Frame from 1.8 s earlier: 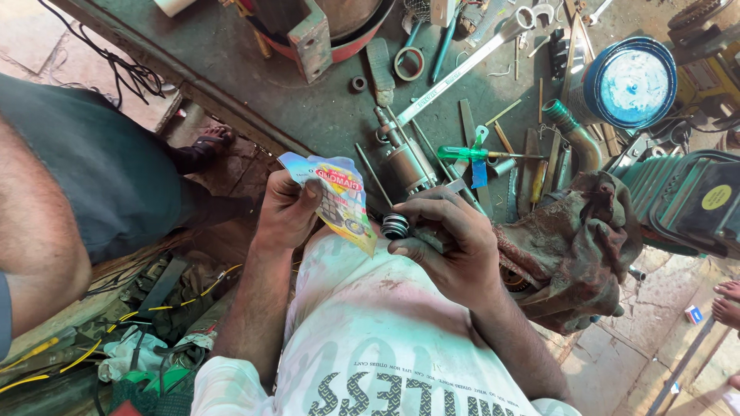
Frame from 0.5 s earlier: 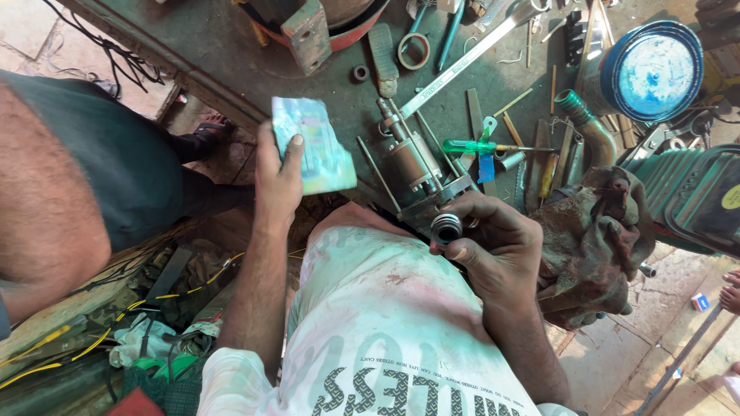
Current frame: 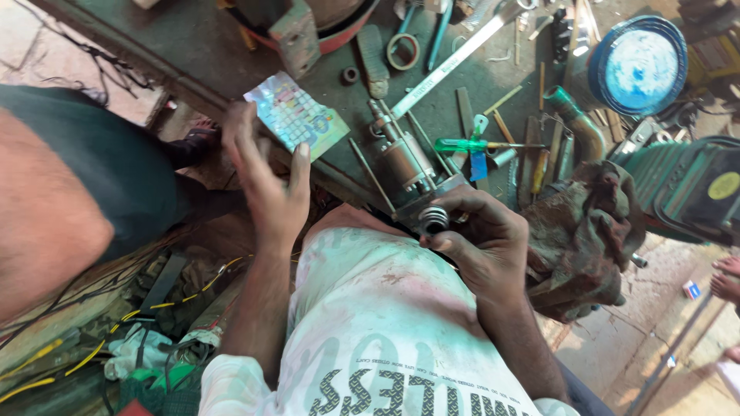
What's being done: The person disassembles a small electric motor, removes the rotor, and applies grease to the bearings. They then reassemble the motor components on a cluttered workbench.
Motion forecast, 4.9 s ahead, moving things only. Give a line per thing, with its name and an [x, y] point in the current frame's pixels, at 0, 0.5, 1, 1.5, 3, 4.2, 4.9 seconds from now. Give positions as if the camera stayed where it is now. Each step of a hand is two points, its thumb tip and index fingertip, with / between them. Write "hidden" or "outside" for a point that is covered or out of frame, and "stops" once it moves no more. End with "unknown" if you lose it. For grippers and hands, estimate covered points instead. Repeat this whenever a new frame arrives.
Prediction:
small black spring seal: [434, 220] [417, 234] [409, 236] [407, 230] [407, 203] [406, 188] [411, 189]
left hand: [309, 148]/[260, 111] [410, 255]/[414, 211] [406, 253]/[402, 216] [404, 245]/[399, 214] [403, 218]/[409, 191] [406, 208]/[409, 169] [407, 209]/[420, 191]
right hand: [434, 241]/[438, 205] [413, 245]/[445, 227] [423, 245]/[449, 226] [417, 244]/[433, 231] [419, 312]/[387, 251] [399, 299]/[392, 228] [451, 286]/[395, 246]

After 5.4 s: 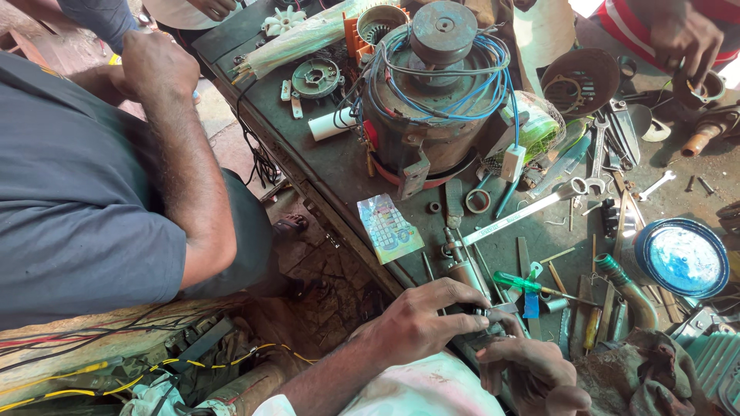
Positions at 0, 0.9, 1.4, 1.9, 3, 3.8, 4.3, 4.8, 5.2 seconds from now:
small black spring seal: [476, 312] [462, 294] [461, 295] [462, 295] [399, 252] [385, 243] [398, 241] [386, 241] [383, 234]
left hand: [468, 326]/[483, 320] [464, 307]/[469, 289] [465, 308]/[470, 289] [465, 311]/[470, 290] [415, 259]/[412, 238] [389, 257]/[388, 231] [391, 250]/[384, 225] [394, 250]/[390, 225] [389, 247]/[383, 224]
right hand: [591, 395]/[485, 358] [507, 324]/[545, 305] [518, 320]/[534, 306] [499, 323]/[532, 298] [531, 335]/[541, 325] [563, 347]/[568, 336] [681, 320]/[702, 316] [692, 295]/[710, 300] [696, 290]/[708, 289]

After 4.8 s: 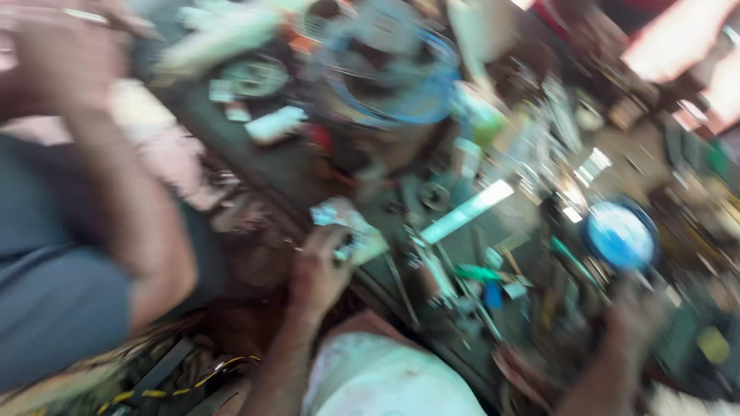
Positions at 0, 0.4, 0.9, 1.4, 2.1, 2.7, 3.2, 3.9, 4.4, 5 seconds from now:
blue SKF grease tub: [595, 240] [595, 240] [595, 240] [595, 240] [603, 230] [619, 236] [543, 262] [409, 244] [395, 253] [392, 260]
round blue tub lid: [620, 235] [614, 234] [581, 221] [512, 226] stops
left hand: [354, 254]/[347, 229] [348, 251]/[340, 229] [347, 249]/[340, 226] [343, 249]/[334, 229] [349, 248]/[340, 227] [346, 250]/[337, 228] [399, 269]/[400, 229] [367, 233]/[405, 224] [335, 260]/[373, 241] [337, 282]/[374, 247]
right hand: [626, 266]/[640, 268] [629, 262]/[639, 260] [609, 252]/[621, 241] [622, 253]/[657, 249] [579, 243]/[676, 238] [589, 239]/[716, 245] [525, 277]/[692, 260] [443, 324]/[526, 285] [423, 369]/[441, 290] [384, 404]/[391, 306]

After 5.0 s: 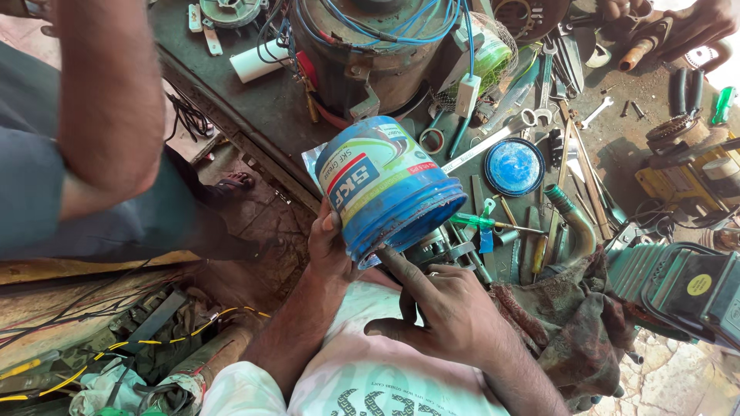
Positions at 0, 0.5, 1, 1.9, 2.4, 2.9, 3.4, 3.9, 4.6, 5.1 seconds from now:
small black spring seal: [339, 186] [339, 186] [339, 186] [339, 186] [339, 186] [339, 186] [339, 186] [339, 186] [338, 186] [408, 228]
blue SKF grease tub: [387, 191] [387, 189] [387, 192] [394, 197] [389, 197] [412, 218] [573, 204] [638, 181] [612, 192] [612, 192]
left hand: [327, 217]/[367, 182] [331, 214]/[364, 177] [336, 220]/[364, 187] [343, 228]/[368, 190] [337, 228]/[363, 193] [353, 206]/[414, 198] [415, 214]/[454, 220] [265, 186]/[296, 183] [349, 195]/[341, 171] [414, 247]/[408, 201]
right hand: [377, 335]/[384, 240] [386, 325]/[399, 245] [387, 323]/[395, 257] [388, 318]/[402, 240] [397, 324]/[406, 262] [424, 271]/[590, 270] [517, 227]/[708, 248] [595, 176]/[735, 176] [533, 243]/[631, 228] [413, 298]/[464, 245]

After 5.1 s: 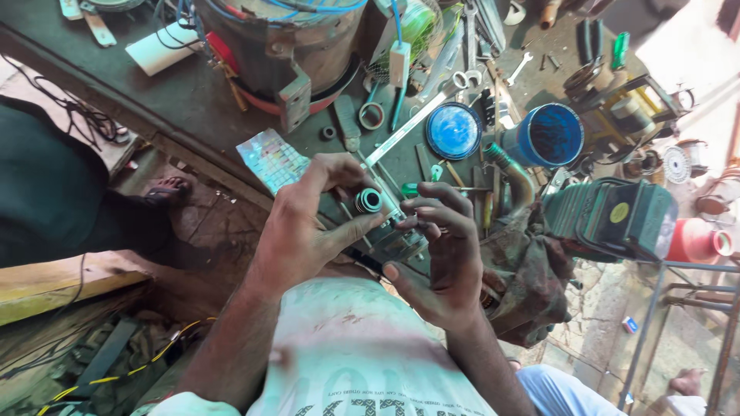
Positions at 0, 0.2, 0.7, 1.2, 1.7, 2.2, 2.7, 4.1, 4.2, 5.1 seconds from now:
small black spring seal: [369, 201] [365, 224] [350, 246] [350, 250] [358, 240] [358, 255] [364, 261] [385, 251] [386, 253] [396, 245]
left hand: [378, 219]/[365, 174] [369, 243]/[370, 206] [351, 270]/[353, 228] [348, 269]/[352, 230] [354, 263]/[357, 219] [349, 244]/[361, 247] [356, 246]/[366, 256] [386, 261]/[378, 239] [387, 266]/[380, 242] [388, 254]/[386, 246]
right hand: [385, 267]/[425, 208] [371, 278]/[404, 218] [349, 283]/[371, 240] [347, 288]/[365, 252] [353, 289]/[377, 237] [352, 295]/[372, 250] [359, 292]/[372, 261] [375, 285]/[398, 248] [376, 284]/[396, 251] [394, 302]/[399, 252]

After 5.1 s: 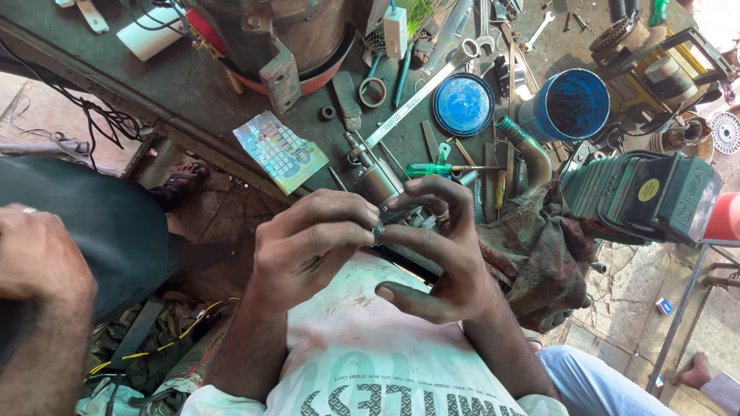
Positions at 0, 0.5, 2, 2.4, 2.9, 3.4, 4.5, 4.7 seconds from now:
small black spring seal: [377, 230] [368, 222] [351, 220] [365, 241] [368, 240] [371, 253] [373, 239] [363, 226]
left hand: [370, 240]/[364, 231] [379, 233]/[358, 207] [363, 233]/[338, 202] [370, 259]/[363, 218] [372, 260]/[365, 216] [368, 268]/[377, 231] [372, 257]/[381, 211] [376, 240]/[381, 204]
right hand: [380, 289]/[384, 237] [400, 294]/[403, 235] [412, 313]/[390, 225] [409, 320]/[383, 239] [420, 304]/[402, 237] [388, 303]/[390, 254] [404, 291]/[414, 242] [410, 290]/[424, 242]

